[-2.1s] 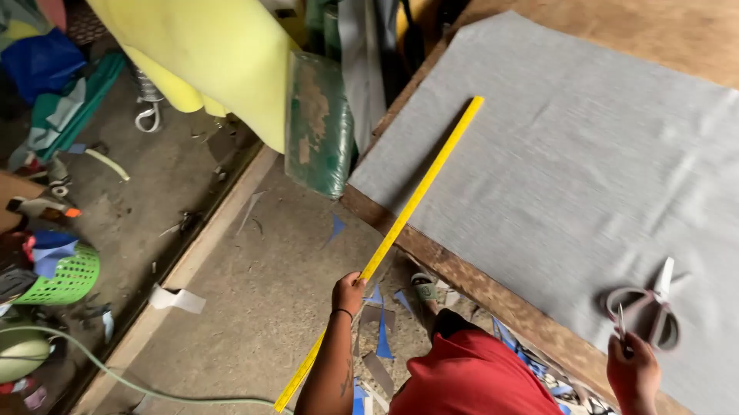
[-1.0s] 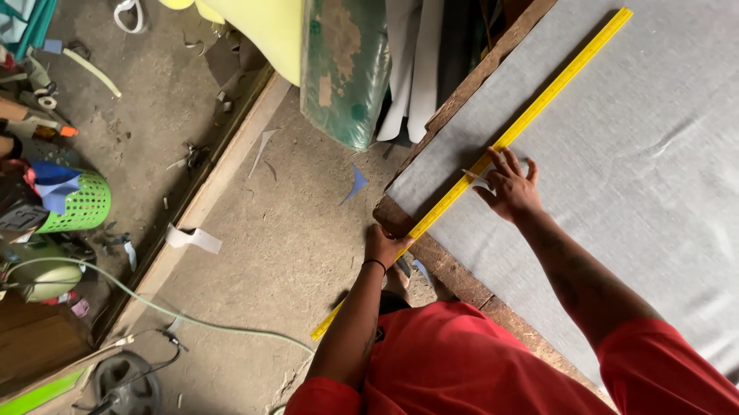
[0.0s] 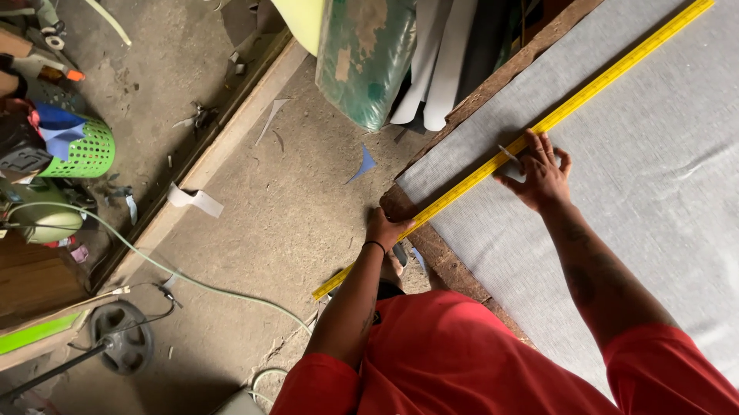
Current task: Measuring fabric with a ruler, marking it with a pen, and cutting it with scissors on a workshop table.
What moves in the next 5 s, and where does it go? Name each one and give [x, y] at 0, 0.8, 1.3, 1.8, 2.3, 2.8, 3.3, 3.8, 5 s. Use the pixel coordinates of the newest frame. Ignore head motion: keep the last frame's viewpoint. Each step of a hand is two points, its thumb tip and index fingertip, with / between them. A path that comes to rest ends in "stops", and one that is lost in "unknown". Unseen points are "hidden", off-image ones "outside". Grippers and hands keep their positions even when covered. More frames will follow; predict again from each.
long yellow ruler: [508, 153] [508, 149] [507, 152] [513, 146] [523, 148] [516, 149] [518, 146] [505, 149] [510, 141]
dark pen with silver tip: [512, 158] [514, 152] [527, 141] [586, 61] outside [590, 87] [541, 182] [497, 176] [566, 161]
large gray fabric sheet: [664, 196] [664, 196] [664, 196] [621, 208] [645, 207] [676, 213] stops
right hand: [496, 178]/[520, 176] [491, 179]/[520, 167] [507, 163]/[532, 163] outside outside unknown

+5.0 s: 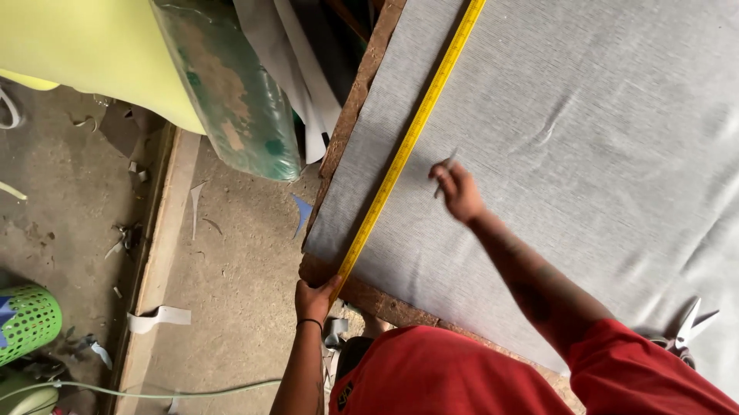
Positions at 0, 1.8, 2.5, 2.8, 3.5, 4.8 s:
long yellow ruler: [398, 164] [407, 163] [410, 158] [406, 162] [405, 162] [533, 264]
dark pen with silver tip: [445, 174] hidden outside outside outside [431, 380]
left hand: [344, 274]/[319, 281] [341, 281]/[322, 291] [341, 284]/[321, 296] [339, 284]/[321, 295] [340, 283]/[320, 295] [489, 309]/[487, 295]
right hand: [436, 170]/[433, 171] outside outside outside outside [421, 364]/[434, 350]

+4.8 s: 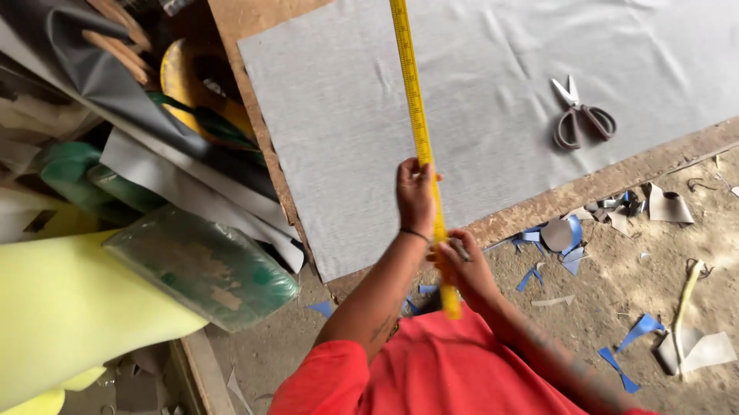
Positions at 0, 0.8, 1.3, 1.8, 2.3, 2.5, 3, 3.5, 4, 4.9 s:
long yellow ruler: [418, 121] [470, 229] [468, 197] [459, 173] [457, 166] [456, 165] [455, 162] [459, 161] [444, 130] [434, 110]
dark pen with silver tip: [460, 250] [559, 372] [534, 332] [528, 307] [526, 300] [526, 299] [526, 302] [569, 257] [444, 12] outside
left hand: [429, 166]/[423, 163] [425, 151]/[411, 134] [442, 123]/[422, 93] [433, 108]/[417, 79] [431, 104]/[416, 77] [430, 103]/[415, 77] [434, 104]/[417, 77] [443, 124]/[420, 78] stops
right hand: [441, 244]/[443, 233] [536, 357]/[549, 350] [516, 325]/[527, 319] [507, 302]/[519, 296] [505, 295]/[517, 290] [506, 295]/[517, 290] [504, 298]/[517, 291] [568, 250]/[567, 241] [438, 12]/[434, 15] outside

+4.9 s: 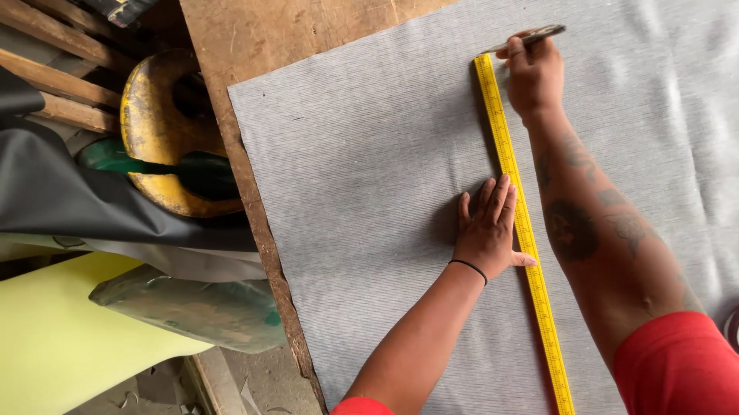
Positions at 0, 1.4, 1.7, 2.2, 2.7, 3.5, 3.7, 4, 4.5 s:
long yellow ruler: [528, 248] outside outside outside outside outside outside outside outside
dark pen with silver tip: [525, 40] outside outside outside outside outside outside stops
left hand: [536, 265]/[511, 187] [670, 398]/[609, 335] outside/[688, 261] outside outside outside outside outside unknown
right hand: [512, 38]/[508, 43] outside outside outside outside outside outside outside outside

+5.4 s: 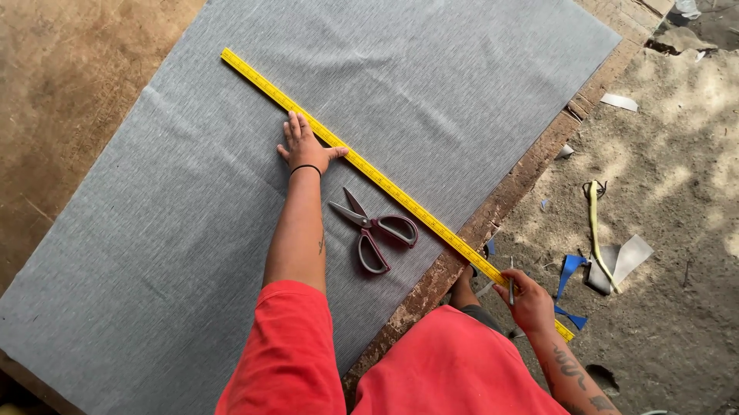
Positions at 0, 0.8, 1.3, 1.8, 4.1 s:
long yellow ruler: [394, 193] [391, 188] [381, 178] [347, 154] [418, 197]
dark pen with silver tip: [512, 284] [517, 284] [396, 116] [234, 21] hidden
left hand: [349, 151]/[299, 115] [350, 149]/[299, 115] [357, 153]/[303, 118] [353, 153]/[301, 116] [387, 176]/[334, 150]
right hand: [496, 287]/[503, 273] [497, 291]/[508, 276] [384, 117]/[384, 108] [224, 22]/[228, 31] [543, 262]/[548, 257]

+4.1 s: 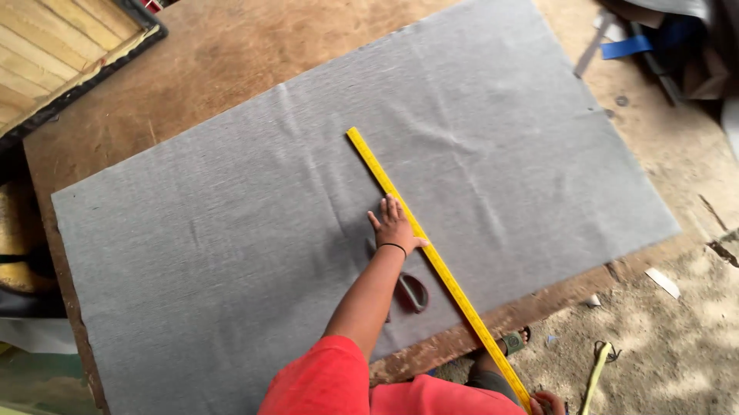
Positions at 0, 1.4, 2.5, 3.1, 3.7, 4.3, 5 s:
long yellow ruler: [443, 273] [650, 209] [632, 166] [626, 164] [619, 158] [610, 129] [604, 117]
dark pen with silver tip: hidden [737, 342] [719, 294] [722, 294] outside outside outside
left hand: [429, 243]/[395, 200] [626, 145]/[594, 101] [603, 109]/[574, 66] [600, 112]/[570, 70] stops
right hand: [530, 393]/[536, 390] [711, 330]/[721, 324] [699, 284]/[705, 276] [700, 286]/[704, 278] outside outside/[590, 6] outside

